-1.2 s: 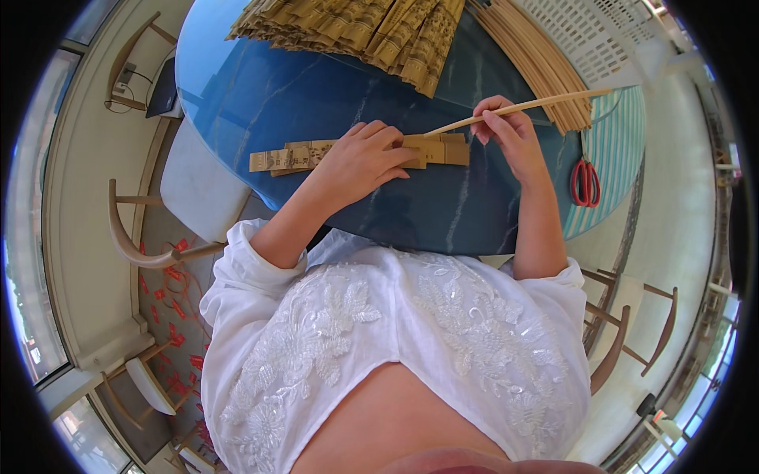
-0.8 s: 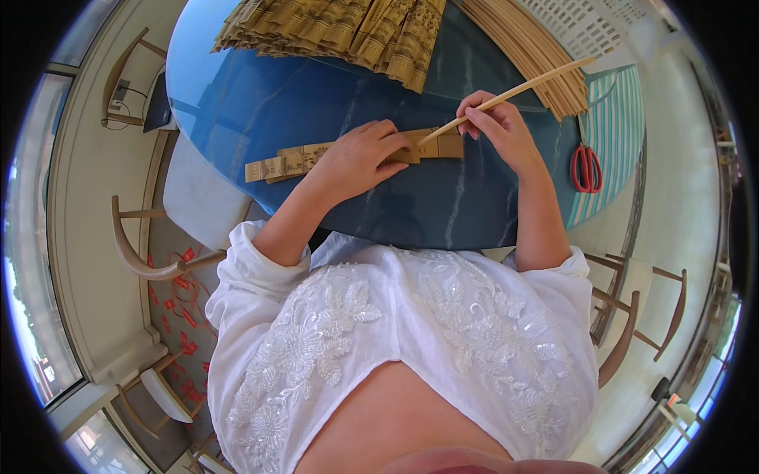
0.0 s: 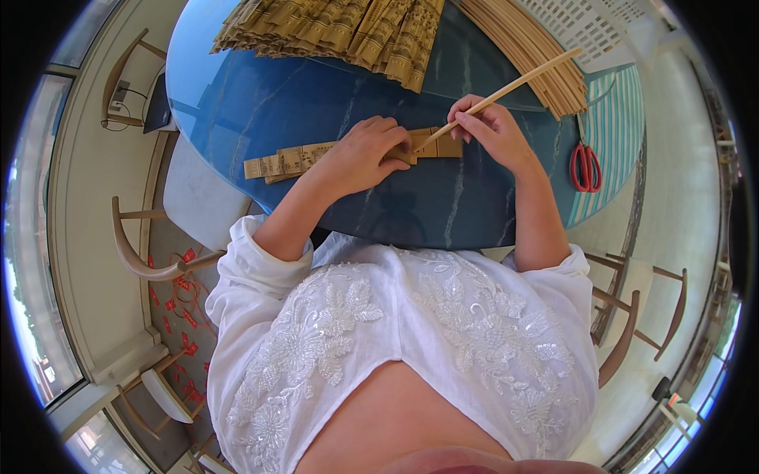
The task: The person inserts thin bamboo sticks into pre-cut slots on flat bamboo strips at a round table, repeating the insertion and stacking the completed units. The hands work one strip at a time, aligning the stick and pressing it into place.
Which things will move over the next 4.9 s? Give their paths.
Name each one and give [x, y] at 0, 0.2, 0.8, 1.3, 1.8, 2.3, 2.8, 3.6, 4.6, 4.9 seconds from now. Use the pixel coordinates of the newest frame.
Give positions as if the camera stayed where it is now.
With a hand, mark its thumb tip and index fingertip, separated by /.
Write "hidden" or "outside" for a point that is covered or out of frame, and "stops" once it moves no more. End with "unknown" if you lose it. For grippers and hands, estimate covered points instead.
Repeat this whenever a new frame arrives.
thin bamboo stick: [496, 96] [496, 95] [496, 98] [485, 108] [489, 106] [486, 108] [458, 103] [415, 131] hidden hidden
flat tan printed strip: [306, 161] [306, 161] [297, 168] [328, 107] [305, 118] [296, 138] [291, 141] [285, 174] [376, 150] [370, 148]
left hand: [405, 166]/[406, 150] [403, 163]/[405, 151] [407, 149]/[403, 144] [399, 127]/[399, 121] [377, 125]/[388, 118] [381, 117]/[383, 113] [378, 117]/[378, 112] [377, 129]/[378, 128] [377, 136]/[375, 130] [367, 144]/[364, 142]
right hand: [455, 114]/[449, 121] [457, 115]/[449, 121] [455, 114]/[449, 119] [440, 126]/[432, 126] [448, 118]/[439, 117] [455, 115]/[443, 106] [486, 92]/[463, 78] [438, 125]/[425, 123] [436, 119]/[438, 122] [444, 115]/[442, 118]

